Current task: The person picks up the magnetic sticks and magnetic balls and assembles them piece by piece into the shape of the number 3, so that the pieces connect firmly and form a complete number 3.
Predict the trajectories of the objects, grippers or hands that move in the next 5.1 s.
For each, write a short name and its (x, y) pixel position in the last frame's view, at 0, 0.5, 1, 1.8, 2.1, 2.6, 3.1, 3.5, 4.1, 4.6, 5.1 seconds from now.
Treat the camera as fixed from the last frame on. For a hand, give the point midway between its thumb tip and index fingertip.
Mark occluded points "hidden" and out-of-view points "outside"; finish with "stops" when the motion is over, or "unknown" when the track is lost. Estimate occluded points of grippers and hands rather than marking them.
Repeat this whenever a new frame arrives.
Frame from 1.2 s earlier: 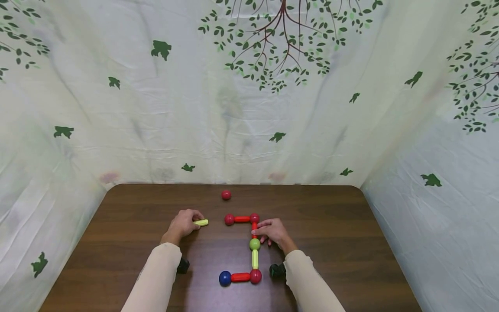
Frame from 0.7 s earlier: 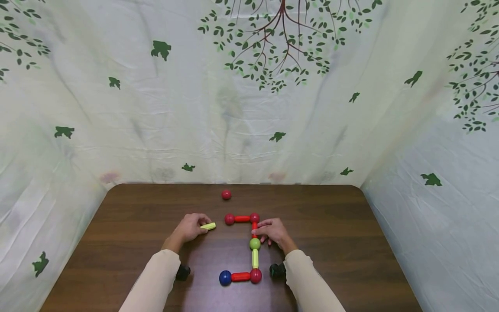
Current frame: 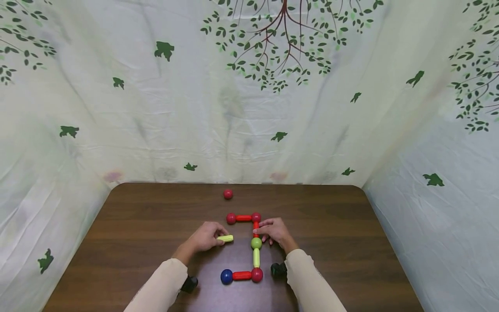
yellow-green magnetic stick: (225, 238) (237, 241) (241, 242) stops
red magnetic ball: (228, 194) (228, 194) (228, 194) (228, 194) (228, 194) (228, 194) (228, 194) (229, 193) (224, 197) (215, 212) (215, 228)
left hand: (218, 240) (230, 242) (235, 243) (237, 244) (237, 243) (233, 230) (224, 204) (224, 194) (220, 199) (212, 213) (211, 231)

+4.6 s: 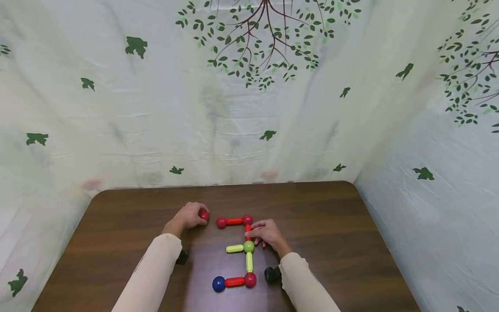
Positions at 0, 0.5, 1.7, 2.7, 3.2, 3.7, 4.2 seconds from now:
red magnetic ball: (204, 216) (204, 233) (217, 249) stops
left hand: (201, 218) (200, 237) (213, 252) stops

